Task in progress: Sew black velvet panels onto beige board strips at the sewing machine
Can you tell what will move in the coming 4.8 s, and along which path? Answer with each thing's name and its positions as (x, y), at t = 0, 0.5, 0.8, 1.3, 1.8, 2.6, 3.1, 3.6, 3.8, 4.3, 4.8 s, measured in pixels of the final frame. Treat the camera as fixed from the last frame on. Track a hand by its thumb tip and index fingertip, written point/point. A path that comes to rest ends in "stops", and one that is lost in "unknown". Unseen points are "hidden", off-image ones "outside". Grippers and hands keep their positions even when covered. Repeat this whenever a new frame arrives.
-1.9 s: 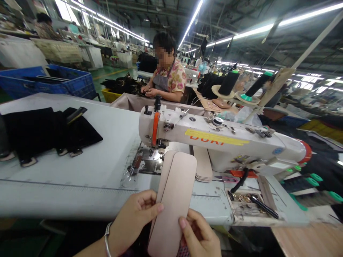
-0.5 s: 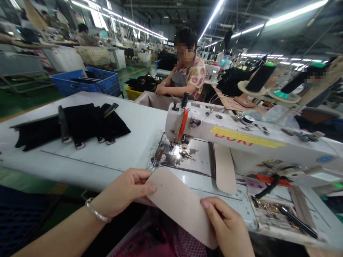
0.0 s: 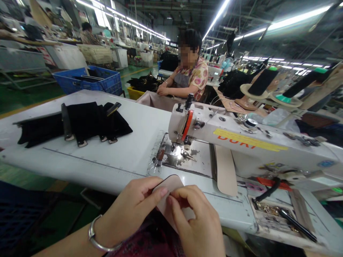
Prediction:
beige board strip: (174, 207) (177, 216) (163, 208) (166, 187) (168, 183) (168, 175) (166, 183) (167, 182) stops
black velvet panel: (83, 122) (83, 122) (83, 122) (83, 122) (83, 122) (81, 117) (145, 157) (143, 170) (143, 177) (144, 178) (150, 178)
left hand: (167, 189)/(158, 202) (166, 185)/(162, 196) (168, 166)/(163, 173) (167, 161)/(172, 158) (168, 158)/(173, 154) (92, 127)/(94, 120) (141, 172)/(149, 165) (161, 147)/(161, 144) (167, 150)/(170, 148) (166, 149)/(171, 147) (169, 149)/(170, 151)
right hand: (175, 198)/(173, 203) (190, 195)/(191, 204) (185, 211)/(167, 199) (176, 178)/(168, 167) (176, 173)/(169, 163) (180, 173)/(170, 164) (174, 166)/(168, 157) (174, 167)/(168, 157) (174, 167)/(168, 156) (174, 167)/(168, 157) (174, 165)/(171, 155)

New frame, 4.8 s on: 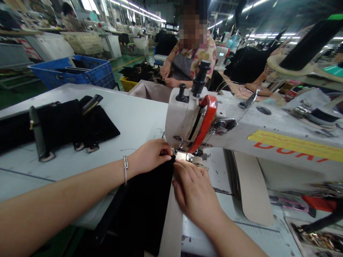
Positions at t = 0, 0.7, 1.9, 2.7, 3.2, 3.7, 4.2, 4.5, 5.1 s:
beige board strip: (173, 211) (175, 208) (177, 208) (178, 206) (178, 200) (177, 197) (175, 194) (176, 181) (176, 165)
black velvet panel: (142, 207) (148, 204) (148, 203) (149, 199) (153, 183) (152, 182) (152, 175) (154, 164) (157, 148)
left hand: (169, 156)/(171, 157) (172, 154)/(176, 153) (169, 171)/(175, 162) (170, 169)/(176, 159) (161, 226)/(171, 216) (149, 228)/(165, 228) (154, 217)/(168, 216) (159, 203)/(170, 201) (164, 181)/(172, 179)

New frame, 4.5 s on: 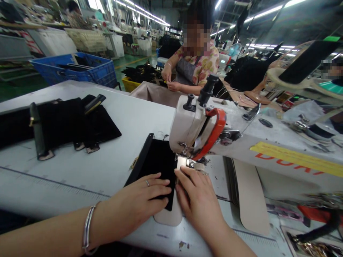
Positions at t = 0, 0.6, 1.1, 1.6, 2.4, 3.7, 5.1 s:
beige board strip: (176, 186) (177, 170) (178, 163) (175, 161) (175, 160) (167, 157) (95, 173)
black velvet panel: (155, 168) (158, 151) (160, 144) (161, 140) (162, 138) (159, 133) (133, 164)
left hand: (158, 208)/(170, 206) (164, 185)/(172, 184) (168, 172)/(172, 173) (171, 163)/(175, 163) (170, 159)/(175, 162) (150, 145)/(155, 147) (104, 171)/(109, 179)
right hand: (180, 186)/(175, 172) (180, 185)/(176, 172) (180, 186)/(175, 170) (178, 182)/(176, 164) (177, 181)/(177, 162) (181, 185)/(173, 175) (134, 210)/(134, 184)

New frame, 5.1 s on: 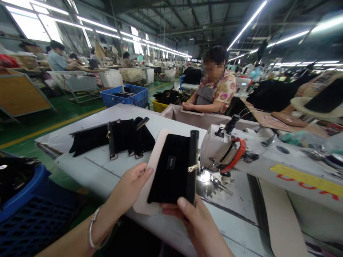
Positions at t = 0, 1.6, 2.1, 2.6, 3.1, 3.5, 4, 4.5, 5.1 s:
beige board strip: (281, 218) (202, 223) (196, 217) (194, 215) (196, 208) (195, 218) (195, 217) (195, 216) (195, 220)
black velvet panel: (122, 136) (122, 136) (122, 136) (122, 136) (122, 132) (157, 168) (167, 181) stops
left hand: (156, 171)/(156, 178) (198, 191)/(203, 186) (197, 189)/(202, 180) (197, 186)/(201, 177) (127, 147)/(134, 134) (142, 191)/(157, 173) (194, 183)/(200, 176) (193, 188)/(199, 176) (192, 192)/(198, 179)
right hand: (181, 200)/(174, 185) (210, 233)/(208, 212) (211, 210)/(205, 194) (209, 205)/(204, 191) (207, 202)/(202, 186) (206, 194)/(200, 178) (204, 194)/(200, 181) outside/(199, 208) (205, 251)/(196, 223)

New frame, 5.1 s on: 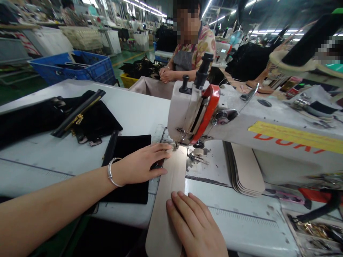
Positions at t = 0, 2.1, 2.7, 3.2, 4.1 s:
beige board strip: (168, 200) (172, 207) (171, 199) (170, 196) (178, 200)
black velvet panel: (129, 168) (129, 168) (129, 168) (122, 173) (148, 194)
right hand: (176, 231)/(168, 204) (185, 212)/(170, 191) (184, 189)/(172, 172) (188, 184)/(172, 171) (185, 171)/(177, 153)

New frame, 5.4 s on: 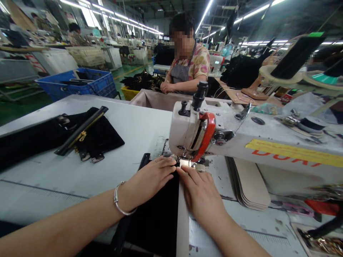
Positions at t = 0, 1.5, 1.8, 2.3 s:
beige board strip: (183, 214) (181, 197) (181, 192) (182, 192)
black velvet panel: (152, 211) (158, 181) (158, 175) (159, 176)
left hand: (174, 175)/(178, 169) (170, 231)/(179, 201) (161, 224)/(176, 221) (161, 224)/(175, 220)

